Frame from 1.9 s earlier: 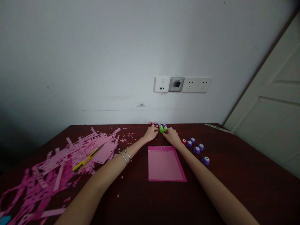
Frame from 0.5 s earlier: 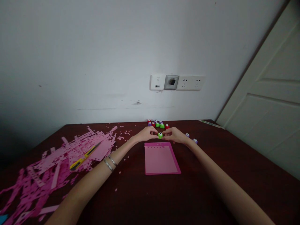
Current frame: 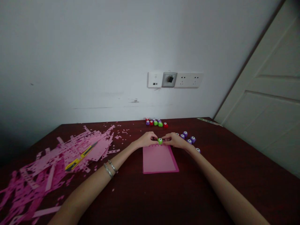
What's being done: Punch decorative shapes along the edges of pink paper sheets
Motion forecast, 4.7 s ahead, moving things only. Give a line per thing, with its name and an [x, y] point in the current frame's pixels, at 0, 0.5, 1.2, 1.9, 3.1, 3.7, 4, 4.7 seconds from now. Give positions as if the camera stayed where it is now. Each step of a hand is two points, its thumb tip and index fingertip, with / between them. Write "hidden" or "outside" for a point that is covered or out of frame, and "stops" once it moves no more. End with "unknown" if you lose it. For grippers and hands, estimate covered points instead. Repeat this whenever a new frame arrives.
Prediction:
light pink paper sheet: [158, 158] [158, 159] [158, 160] [156, 160] [153, 155] stops
left hand: [159, 143]/[159, 141] [157, 146]/[154, 143] [150, 150]/[150, 147] [148, 146]/[148, 147] [146, 143]/[146, 144] [152, 143]/[148, 144] [154, 149]/[149, 149] [154, 153]/[149, 151]
right hand: [163, 143]/[160, 141] [166, 143]/[166, 142] [167, 146]/[166, 145] [165, 144]/[167, 148] [165, 143]/[167, 146] [165, 139]/[168, 142] [160, 135]/[162, 139] [160, 136]/[168, 141]

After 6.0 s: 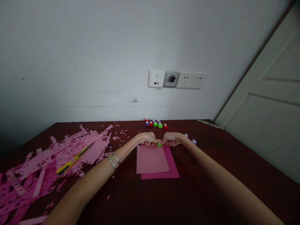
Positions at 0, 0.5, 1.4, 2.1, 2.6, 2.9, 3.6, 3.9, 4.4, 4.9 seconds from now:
green craft punch: [159, 145] [160, 145] [160, 144] [162, 142] [178, 130] [190, 129] [193, 134] stops
left hand: [165, 142]/[156, 147] [164, 142]/[155, 146] [165, 179]/[161, 156] [167, 181]/[161, 155] [167, 181]/[162, 156] [170, 181]/[163, 156] [169, 169]/[165, 149] [157, 138]/[157, 138] [158, 132]/[159, 133] [157, 129]/[157, 130]
right hand: [160, 145]/[166, 143] [158, 145]/[167, 143] [162, 145]/[159, 139] [163, 143]/[161, 140] [178, 131]/[179, 130] [189, 130]/[191, 131] [188, 128]/[188, 127] [171, 127]/[170, 128] [164, 127]/[168, 127] [163, 129]/[164, 130]

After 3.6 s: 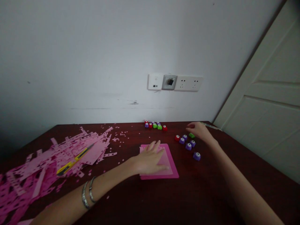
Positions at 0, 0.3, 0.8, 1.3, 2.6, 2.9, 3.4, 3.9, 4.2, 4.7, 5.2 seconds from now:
red craft punch: [165, 128] [165, 128] [165, 128] [163, 127] [157, 144] stops
light pink paper sheet: [155, 161] [155, 161] [155, 161] [155, 161] [155, 161] [156, 162] [158, 167] [159, 152] [164, 165] [165, 165] [167, 164]
left hand: [168, 168]/[164, 149] [156, 138]/[157, 139] [157, 133]/[159, 134] [157, 130]/[157, 131] [149, 152]/[149, 150] [149, 153]/[150, 149] [151, 155]/[149, 155] [149, 149]/[147, 150] [151, 145]/[151, 147] [152, 148]/[152, 149] [152, 147]/[152, 149]
right hand: [187, 129]/[187, 128] [170, 128]/[169, 129] [164, 128]/[167, 129] [162, 130]/[164, 131] [158, 146]/[159, 145] [158, 148]/[159, 145] [167, 146]/[168, 147] [168, 140]/[167, 141] [166, 147]/[164, 148] [166, 149]/[166, 150] [169, 147]/[167, 149]

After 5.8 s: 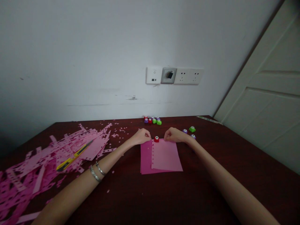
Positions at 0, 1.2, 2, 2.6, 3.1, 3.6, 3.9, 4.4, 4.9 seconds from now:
left hand: [150, 139]/[150, 141] [150, 134]/[149, 136] [155, 145]/[152, 146] [153, 138]/[150, 142] [158, 135]/[154, 141] [160, 139]/[152, 142] [159, 140]/[152, 141] [158, 141]/[153, 141] [157, 142]/[153, 142]
right hand: [168, 139]/[165, 141] [163, 134]/[164, 137] [158, 143]/[156, 138] [158, 136]/[158, 135] [156, 138]/[162, 141] [156, 140]/[162, 141] stops

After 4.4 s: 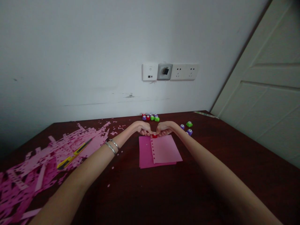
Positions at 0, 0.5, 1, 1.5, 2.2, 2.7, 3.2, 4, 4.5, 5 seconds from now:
left hand: [156, 137]/[151, 137] [155, 137]/[151, 138] [154, 137]/[151, 137] [161, 162]/[156, 144] [160, 163]/[156, 144] [155, 134]/[151, 139] [157, 136]/[152, 140] [155, 136]/[152, 137] [156, 134]/[152, 139] [161, 152]/[159, 144]
right hand: [155, 136]/[158, 135] [156, 136]/[159, 136] [155, 130]/[162, 133] [157, 138]/[153, 134] [157, 138]/[154, 135] [159, 133]/[160, 136] [156, 134]/[159, 138] [157, 136]/[161, 137] stops

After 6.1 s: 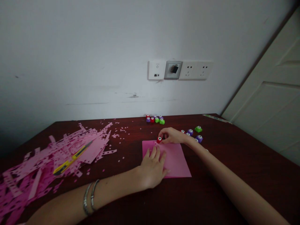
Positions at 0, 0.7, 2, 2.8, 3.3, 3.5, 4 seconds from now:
red craft punch: [159, 140] [159, 140] [152, 135] [163, 131] [181, 139] [183, 140] [183, 142]
light pink paper sheet: [172, 159] [172, 159] [172, 159] [171, 160] [168, 160] [167, 159] [165, 161]
right hand: [161, 143]/[159, 139] [161, 143]/[160, 139] [157, 136]/[158, 132] [163, 135]/[163, 132] [184, 141]/[181, 140] [185, 142]/[183, 140] [178, 136]/[176, 134]

